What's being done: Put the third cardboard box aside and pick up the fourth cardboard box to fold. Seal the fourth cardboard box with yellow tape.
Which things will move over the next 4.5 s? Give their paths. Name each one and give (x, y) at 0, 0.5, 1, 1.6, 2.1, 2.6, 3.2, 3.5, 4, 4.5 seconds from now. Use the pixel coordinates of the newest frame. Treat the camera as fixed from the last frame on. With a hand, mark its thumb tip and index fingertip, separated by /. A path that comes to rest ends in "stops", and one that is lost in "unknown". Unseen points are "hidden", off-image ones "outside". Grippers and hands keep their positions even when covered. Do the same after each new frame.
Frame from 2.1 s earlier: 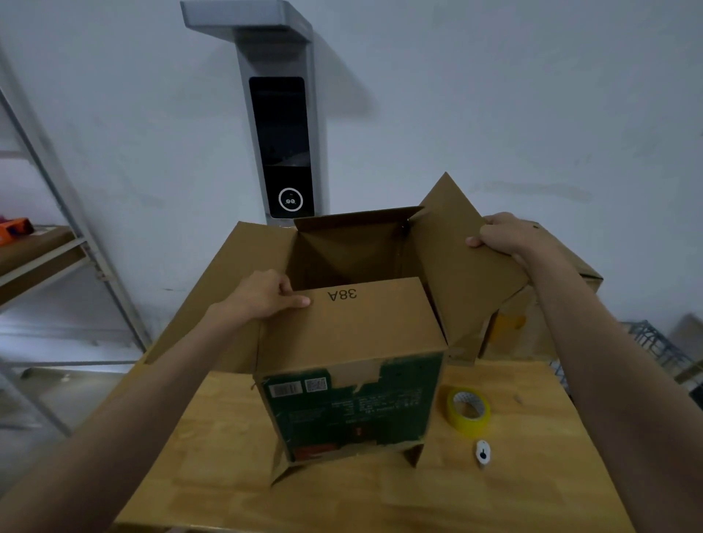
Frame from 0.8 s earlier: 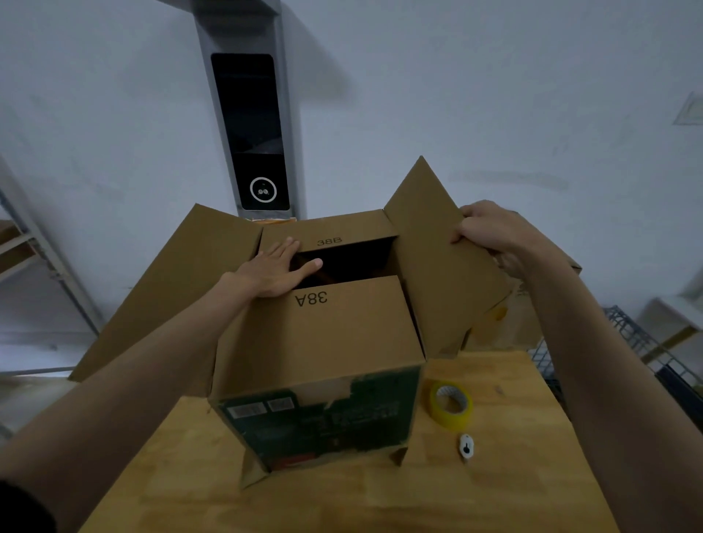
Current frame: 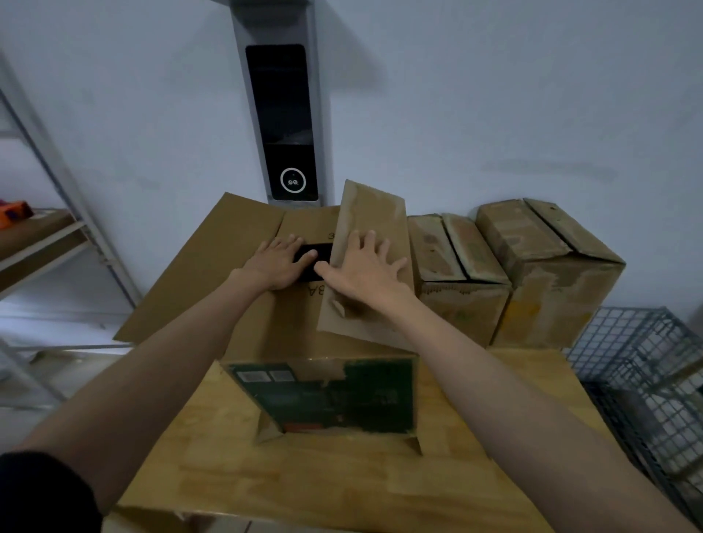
large cardboard box with green side: (324, 319) (330, 317) (330, 318) (313, 340) (324, 391) (323, 391) (312, 389) (312, 390) (331, 396) (340, 407)
yellow tape roll: (474, 400) (474, 400) (474, 400) (474, 400) (474, 400) (474, 400) (476, 392) (474, 393) (408, 302) (344, 287)
left hand: (312, 252)/(301, 237) (212, 226)/(187, 241) (302, 269)/(269, 243) (286, 290)/(250, 277) (294, 347)/(247, 330) (355, 369)/(342, 328) (358, 363)/(344, 325) (358, 363)/(344, 324) (351, 357)/(344, 322) (320, 308)/(324, 287)
right hand: (316, 261)/(356, 229) (324, 264)/(355, 240) (346, 269)/(390, 238) (353, 289)/(392, 267) (344, 358)/(389, 324) (380, 346)/(396, 335) (457, 417)/(463, 419) (460, 415)/(465, 412) (406, 313)/(405, 310) (349, 302)/(348, 299)

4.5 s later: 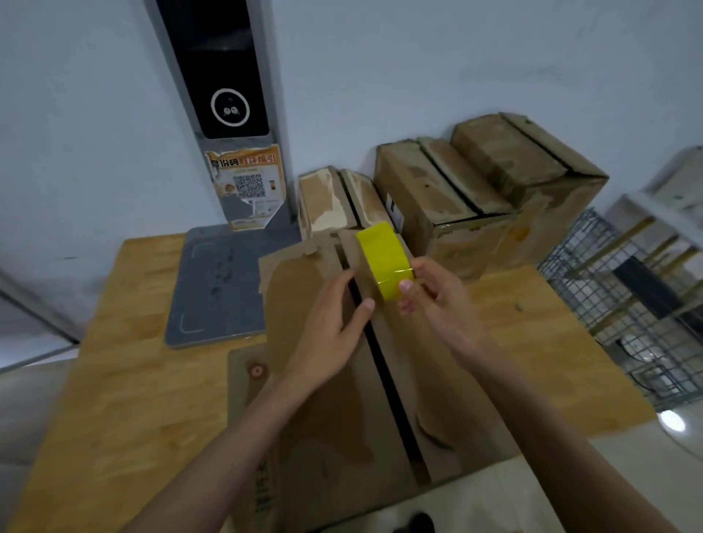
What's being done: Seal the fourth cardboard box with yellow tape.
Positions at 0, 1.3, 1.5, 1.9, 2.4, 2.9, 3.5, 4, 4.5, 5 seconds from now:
yellow tape roll: (386, 260) (397, 279) (387, 275) (367, 283) (343, 273) (343, 273) (340, 270) (336, 260) stops
left hand: (371, 297)/(361, 265) (371, 206)/(359, 184) (359, 196)/(350, 176) (332, 186)/(321, 174) (332, 224)/(322, 213) (329, 212)/(320, 203) (336, 207)/(319, 193) (337, 232)/(326, 216) (335, 251)/(331, 238) (344, 236)/(341, 251)
right hand: (401, 280)/(397, 275) (397, 236)/(405, 271) (395, 246)/(391, 261) (371, 246)/(365, 273) (350, 251)/(348, 274) (351, 264)/(346, 281) (343, 259)/(341, 278) (340, 244)/(336, 265) (339, 237)/(338, 255) (348, 234)/(339, 264)

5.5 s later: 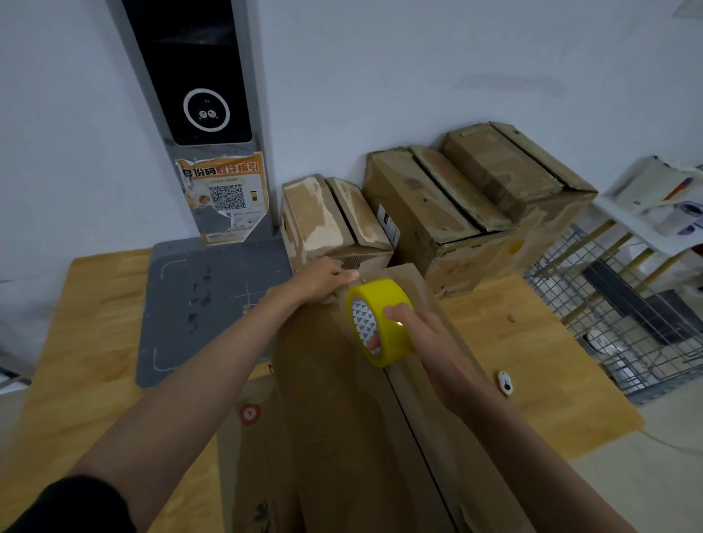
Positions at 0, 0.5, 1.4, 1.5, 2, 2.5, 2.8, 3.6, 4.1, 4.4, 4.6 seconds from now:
large cardboard box with green side: (379, 407) (379, 417) (386, 408) (387, 408) (372, 417) (384, 436) (388, 438) (407, 461) (420, 474) (428, 475) (427, 473)
yellow tape roll: (380, 322) (424, 388) (415, 374) (414, 371) (449, 442) (480, 521) (488, 527) outside outside outside outside
left hand: (356, 271)/(333, 291) (351, 260)/(361, 263) (365, 333)/(384, 298) (371, 344)/(386, 309) (369, 346)/(385, 308) (384, 365)/(395, 324) (405, 415)/(413, 363) (415, 427)/(418, 387) (453, 439)/(419, 376) (459, 452)/(420, 379) (459, 455)/(421, 380)
right hand: (386, 314)/(385, 325) (431, 356)/(415, 368) (415, 368)/(405, 379) (418, 368)/(404, 376) (445, 411)/(439, 437) (468, 479)/(465, 499) (479, 479)/(474, 498) outside outside outside outside

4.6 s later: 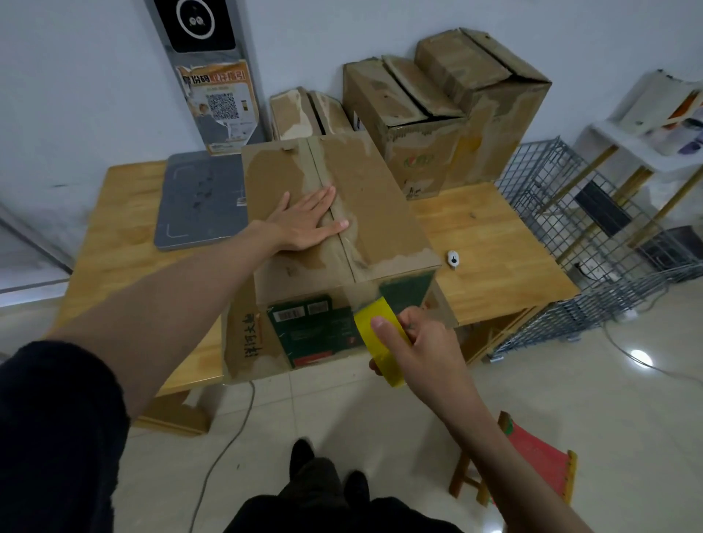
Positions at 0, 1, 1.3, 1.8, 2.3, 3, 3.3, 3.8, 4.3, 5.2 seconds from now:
large cardboard box with green side: (333, 248) (333, 233) (342, 223) (341, 215) (344, 221) (341, 230) stops
yellow tape roll: (381, 341) (377, 327) (377, 327) (377, 327) (377, 327) (383, 331) (389, 334) (390, 335) (390, 335) (460, 328)
small white box cutter: (453, 258) (453, 258) (454, 258) (450, 269) (473, 287) (388, 277) (386, 281) (379, 288) (387, 287) (476, 290)
left hand: (346, 222)/(333, 187) (387, 249)/(350, 216) (388, 244)/(354, 215) (385, 249)/(354, 216) (376, 239)/(356, 214) (382, 313)/(382, 329) (388, 317)/(390, 329) (389, 317)/(390, 329) (388, 315)/(388, 330) (462, 321)/(456, 323)
right hand: (378, 314)/(391, 337) (432, 294)/(417, 314) (462, 265)/(452, 259) (460, 268)/(453, 265) (470, 279)/(477, 280) (384, 284)/(378, 274) (382, 289)/(375, 279) (378, 298)/(369, 287) (389, 293)/(383, 286) (475, 294)/(481, 292)

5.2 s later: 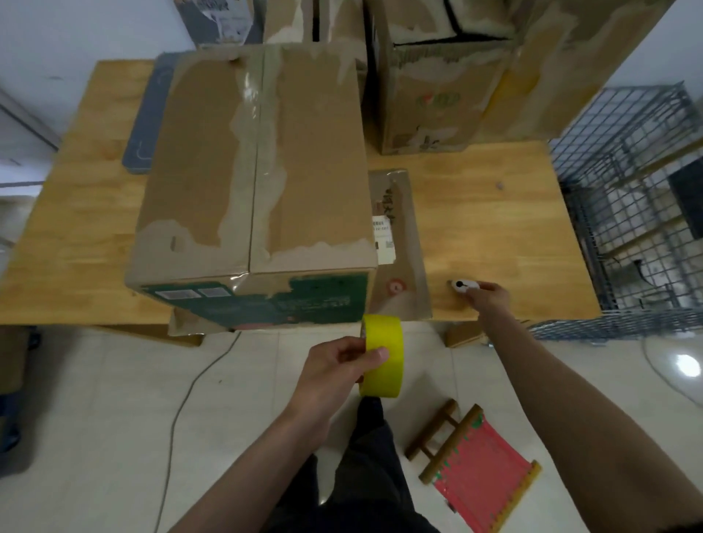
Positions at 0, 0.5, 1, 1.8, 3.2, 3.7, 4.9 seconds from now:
large cardboard box with green side: (261, 192) (261, 192) (261, 192) (261, 192) (267, 194) (263, 201) (291, 203)
yellow tape roll: (381, 355) (436, 336) (452, 342) (482, 364) hidden (401, 266) hidden
left hand: (382, 350)/(380, 346) (440, 343)/(439, 331) (473, 337)/(470, 289) (475, 328)/(476, 336) (258, 252)/(263, 226) (259, 291)/(262, 235) (265, 66)/(268, 40)
right hand: (460, 292)/(471, 289) (455, 331)/(442, 340) (456, 361)/(467, 369) (467, 339)/(487, 322) (409, 185)/(399, 179) (257, 283)/(261, 267) (257, 114)/(265, 74)

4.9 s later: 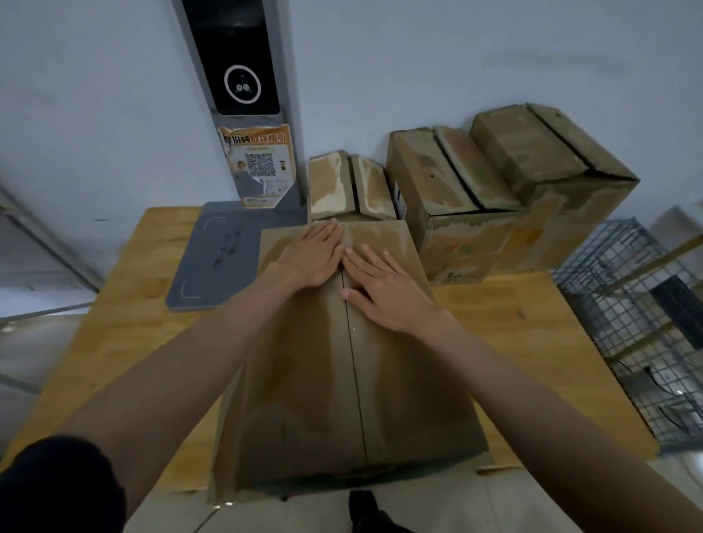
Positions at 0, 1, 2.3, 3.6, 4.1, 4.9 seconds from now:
large cardboard box with green side: (351, 352) (354, 356) (301, 409) (276, 457) (182, 515) (277, 428)
yellow tape roll: hidden hidden (469, 419) (490, 421) stops
left hand: (341, 245)/(339, 223) (370, 322)/(356, 278) (408, 436)/(324, 363) (173, 490)/(108, 492) outside (190, 349)/(145, 328)
right hand: (344, 290)/(346, 254) (400, 277)/(393, 264) (456, 431)/(448, 434) (378, 295)/(381, 290) (376, 343)/(378, 337) (418, 381)/(437, 387)

